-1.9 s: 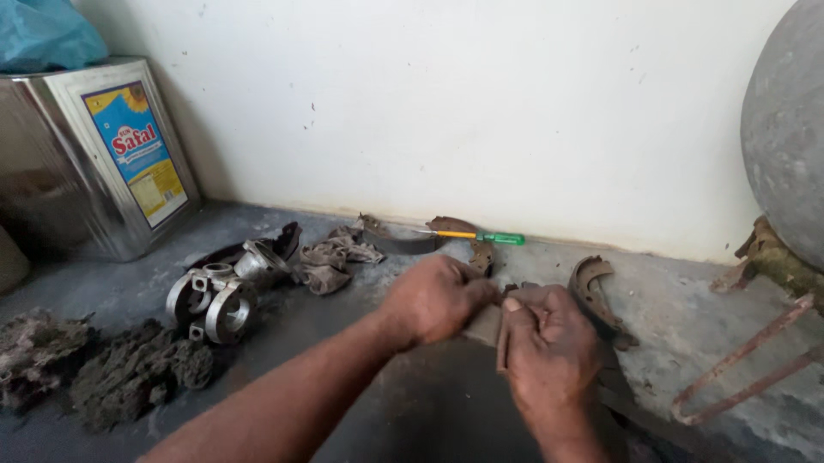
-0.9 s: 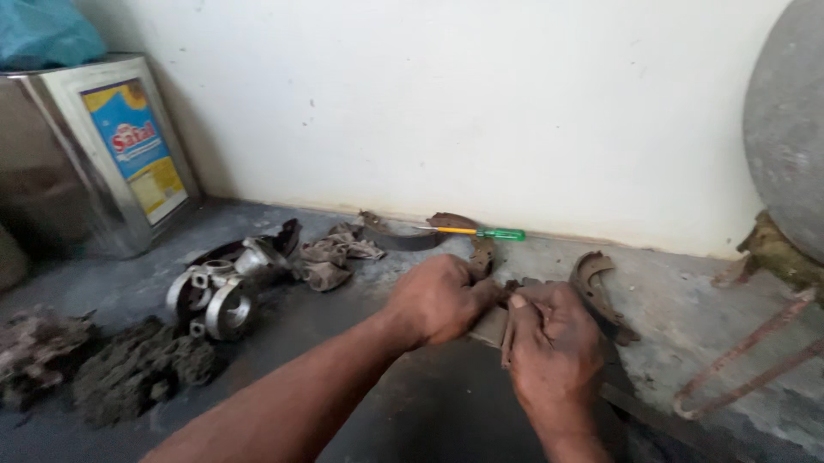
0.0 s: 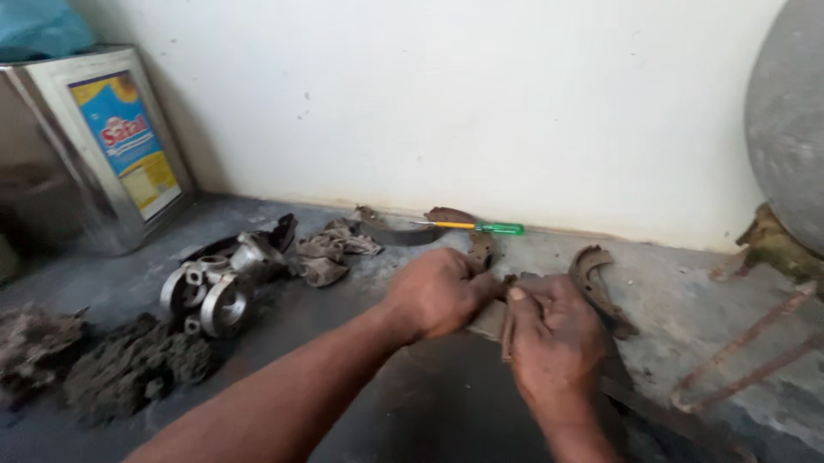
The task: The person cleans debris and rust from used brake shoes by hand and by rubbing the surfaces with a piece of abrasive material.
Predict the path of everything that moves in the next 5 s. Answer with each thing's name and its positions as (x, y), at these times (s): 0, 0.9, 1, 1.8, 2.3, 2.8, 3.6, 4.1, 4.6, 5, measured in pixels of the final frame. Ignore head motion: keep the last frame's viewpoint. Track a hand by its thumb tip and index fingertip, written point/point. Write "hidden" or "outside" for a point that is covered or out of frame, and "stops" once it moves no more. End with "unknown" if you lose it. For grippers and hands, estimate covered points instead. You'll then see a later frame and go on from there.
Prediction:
curved rusty brake shoe with lever arm: (484, 320) (331, 310) (332, 315) (375, 334) (407, 311) (364, 285) (404, 318) (405, 314) (406, 309) (411, 314)
folded piece of reddish-brown sandpaper: (509, 327) (487, 337) (477, 344) (473, 347) (471, 344) (481, 348) (452, 333) (450, 329) (442, 336) (456, 336)
left hand: (496, 283)/(473, 300) (272, 240)/(322, 255) (270, 261)/(301, 275) (384, 352)/(372, 326) (421, 273)/(390, 313) (352, 248)/(356, 294) (413, 284)/(386, 316) (409, 277)/(402, 302) (410, 269)/(393, 310) (415, 274)/(393, 312)
right hand: (514, 290)/(511, 293) (496, 307)/(495, 305) (483, 312)/(486, 311) (476, 321)/(479, 322) (474, 327)/(471, 327) (487, 326)/(486, 314) (453, 311)/(453, 301) (452, 306)/(456, 302) (443, 313)/(452, 308) (456, 306)/(460, 305)

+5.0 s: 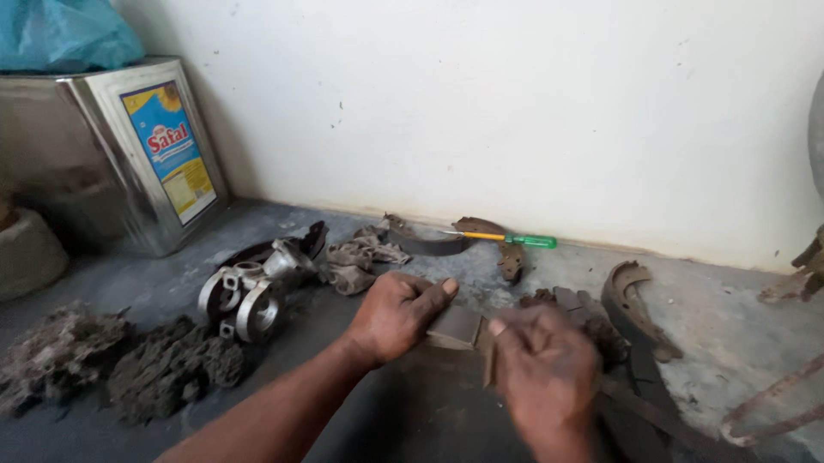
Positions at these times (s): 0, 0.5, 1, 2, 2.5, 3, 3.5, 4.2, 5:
curved rusty brake shoe with lever arm: (447, 325) (447, 322) (454, 323) (464, 334) (466, 322) (443, 319) (449, 328) stops
folded piece of reddish-brown sandpaper: (493, 350) (495, 339) (499, 346) (487, 348) (491, 338) (495, 341) (482, 349) (466, 341) (468, 335)
left hand: (453, 285)/(428, 322) (454, 283)/(442, 311) (458, 283)/(428, 323) (459, 333)/(470, 322) (472, 347)/(465, 314) (450, 339)/(452, 302) (453, 354)/(447, 318) (449, 349)/(448, 316) (451, 339)/(457, 313)
right hand: (494, 320)/(497, 318) (494, 317)/(494, 314) (497, 315)/(496, 327) (490, 319)/(482, 341) (498, 320)/(505, 319) (506, 323)/(520, 324) (470, 370)/(499, 337) (447, 375)/(477, 339) (425, 385)/(482, 327)

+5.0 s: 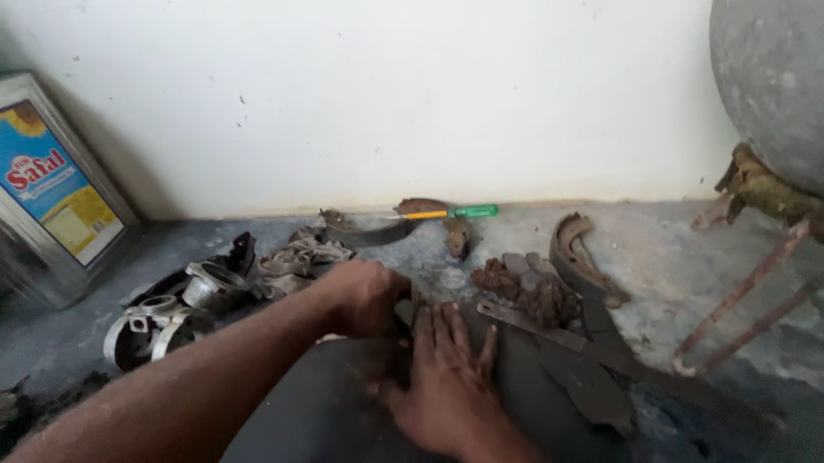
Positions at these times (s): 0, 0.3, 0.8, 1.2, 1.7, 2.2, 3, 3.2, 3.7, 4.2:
curved rusty brake shoe with lever arm: (397, 318) (398, 318) (396, 318) (399, 317) (397, 317) (398, 317) (389, 326) (386, 321) (393, 320) (376, 315)
folded piece of reddish-brown sandpaper: (417, 322) (418, 323) (418, 323) (417, 315) (418, 321) (414, 323) (398, 325) (392, 323) (407, 307) (453, 305)
left hand: (402, 329)/(404, 301) (404, 332)/(396, 303) (393, 317)/(397, 302) (391, 315)/(394, 302) (391, 314)/(394, 304) (387, 318)/(397, 299) (401, 294)/(423, 262) (389, 304)/(415, 256) (399, 310)/(418, 258) (384, 344)/(395, 277)
right hand: (378, 385)/(431, 310) (371, 397)/(434, 311) (371, 402)/(434, 314) (361, 385)/(434, 301) (370, 411)/(430, 311) (354, 393)/(430, 315) (343, 412)/(415, 305) (338, 420)/(409, 306) (379, 370)/(412, 280) (469, 305)/(458, 282)

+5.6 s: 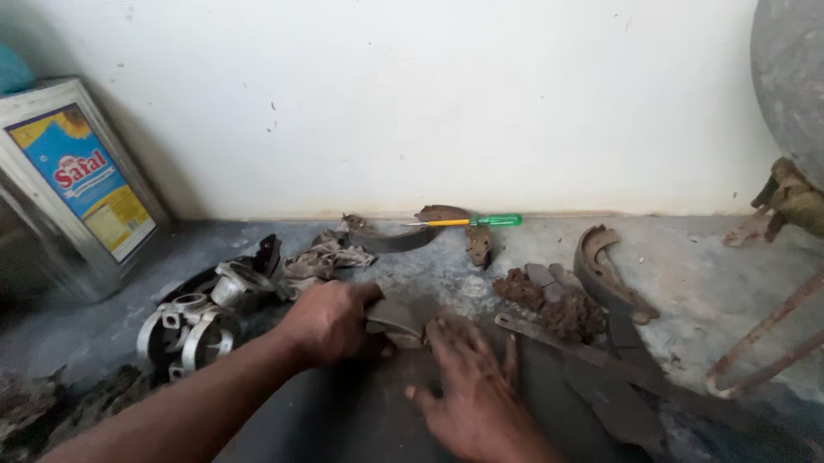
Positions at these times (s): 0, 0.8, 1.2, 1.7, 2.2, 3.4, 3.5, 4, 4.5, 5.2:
curved rusty brake shoe with lever arm: (386, 322) (386, 324) (389, 333) (382, 344) (415, 336) (395, 328) (392, 328) (389, 324) (389, 336) (376, 341)
folded piece of reddish-brown sandpaper: (431, 333) (428, 340) (427, 338) (459, 320) (447, 325) (429, 315) (420, 319) (408, 315) (423, 308) (405, 302)
left hand: (389, 348)/(377, 307) (375, 329)/(378, 308) (372, 346)/(373, 322) (363, 355)/(367, 332) (428, 362)/(421, 326) (388, 353)/(376, 324) (393, 350)/(374, 324) (396, 350)/(373, 317) (377, 371)/(353, 335) (375, 365)/(365, 340)
right hand: (411, 395)/(439, 325) (415, 413)/(437, 333) (422, 363)/(433, 327) (474, 331)/(458, 321) (457, 344)/(453, 320) (455, 359)/(432, 327) (434, 362)/(420, 325) (439, 359)/(414, 318) (436, 342)/(420, 311) (427, 355)/(397, 316)

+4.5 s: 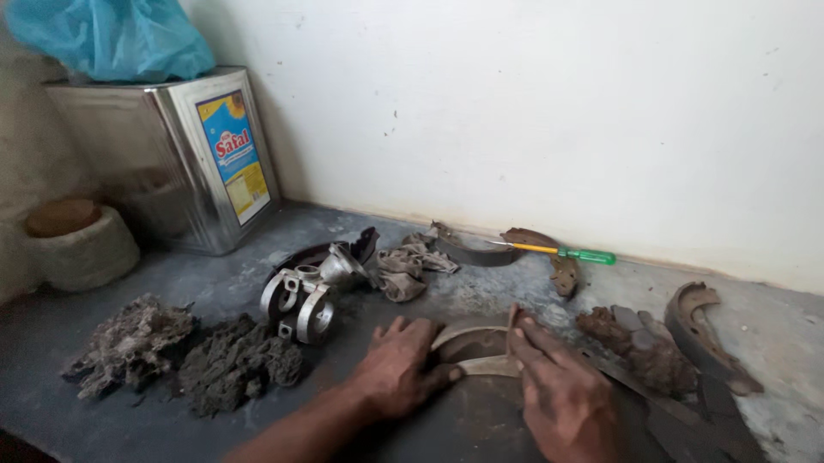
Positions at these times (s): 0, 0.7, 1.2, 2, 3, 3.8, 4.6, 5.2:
curved rusty brake shoe with lever arm: (476, 345) (463, 346) (480, 341) (464, 346) (511, 332) (489, 338) (514, 330) (520, 332)
folded piece of reddish-brown sandpaper: (516, 327) (498, 317) (512, 312) (484, 312) (487, 317) (518, 319) (453, 330) (458, 329)
left hand: (461, 374)/(441, 334) (461, 368)/(451, 342) (465, 365)/(456, 336) (463, 373)/(462, 325) (468, 368)/(460, 325) (466, 367)/(457, 327) (455, 374)/(459, 331) (461, 372)/(465, 327)
right hand: (523, 363)/(514, 329) (509, 372)/(489, 328) (503, 345)/(489, 321) (485, 349)/(468, 323) (486, 355)/(469, 323) (510, 341)/(498, 319) (468, 367)/(447, 333) (476, 366)/(451, 330)

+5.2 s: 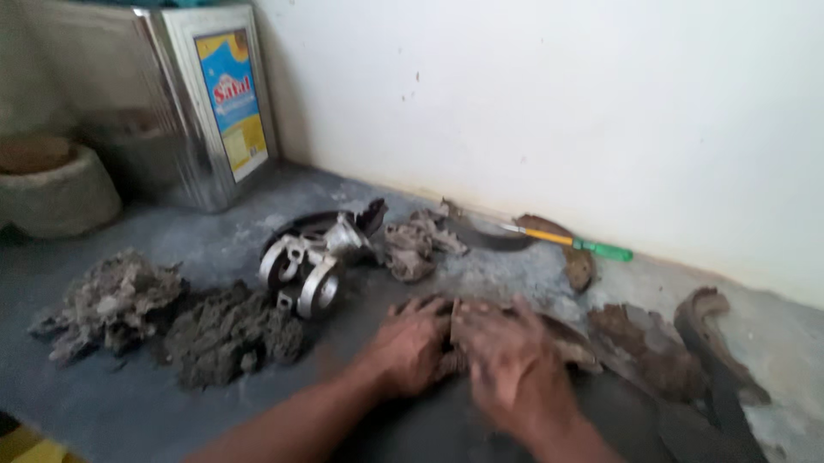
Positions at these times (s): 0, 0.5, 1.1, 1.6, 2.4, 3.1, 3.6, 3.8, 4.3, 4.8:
curved rusty brake shoe with lever arm: (530, 325) (502, 326) (484, 323) (485, 327) (484, 319) (483, 317) (486, 318) (486, 317) (486, 318) (479, 319)
folded piece of reddish-brown sandpaper: (466, 319) (544, 318) (551, 369) (539, 355) (522, 368) (518, 370) (515, 362) (519, 364) (518, 359) (585, 356)
left hand: (467, 364)/(471, 316) (480, 365)/(470, 322) (444, 320)/(431, 282) (487, 368)/(489, 305) (487, 360)/(487, 314) (485, 358)/(484, 310) (487, 358)/(486, 312) (486, 358)/(485, 312) (484, 358)/(486, 311) (477, 336)/(469, 280)
right hand: (482, 358)/(458, 320) (538, 328)/(522, 308) (562, 373)/(545, 354) (550, 382)/(536, 351) (528, 395)/(509, 370) (524, 407)/(501, 363) (521, 400)/(502, 363) (522, 409)/(501, 375) (522, 393)/(506, 363) (590, 363)/(587, 342)

